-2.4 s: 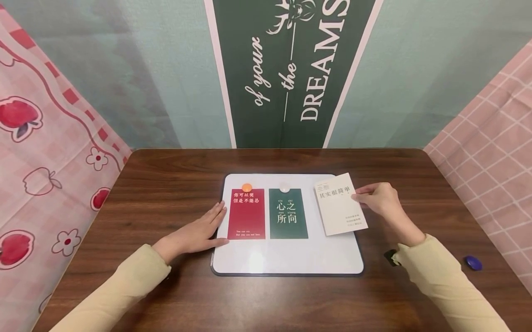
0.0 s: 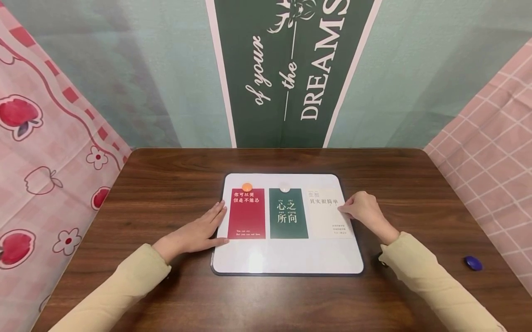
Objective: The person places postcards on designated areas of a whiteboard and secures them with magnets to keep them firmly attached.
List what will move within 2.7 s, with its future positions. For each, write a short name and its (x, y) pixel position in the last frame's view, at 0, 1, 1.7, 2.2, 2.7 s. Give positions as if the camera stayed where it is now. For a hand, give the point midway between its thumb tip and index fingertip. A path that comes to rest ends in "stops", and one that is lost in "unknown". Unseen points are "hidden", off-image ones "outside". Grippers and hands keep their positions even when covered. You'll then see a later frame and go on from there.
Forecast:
right hand: (351, 212) (393, 211) (417, 213) (434, 219) (448, 232)

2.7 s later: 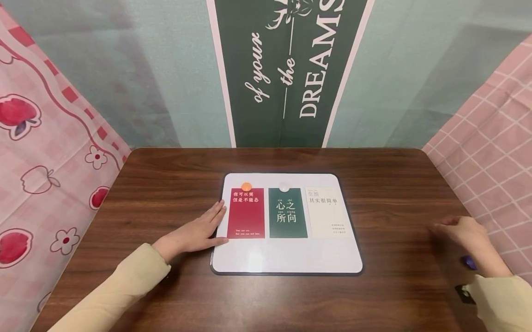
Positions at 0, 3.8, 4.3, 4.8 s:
blue round magnet: (470, 262) (439, 232) (426, 223) (416, 216)
right hand: (450, 227) (458, 235) (443, 224) (437, 214)

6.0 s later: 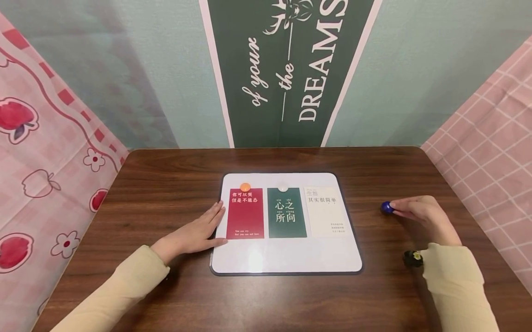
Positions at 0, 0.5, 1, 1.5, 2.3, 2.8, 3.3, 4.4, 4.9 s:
blue round magnet: (387, 207) (380, 202) (371, 198) (362, 193) (349, 188) (341, 184) (334, 186) (322, 186) (319, 185)
right hand: (404, 207) (394, 203) (387, 196) (376, 192) (361, 186) (352, 182) (344, 184) (333, 184) (331, 183)

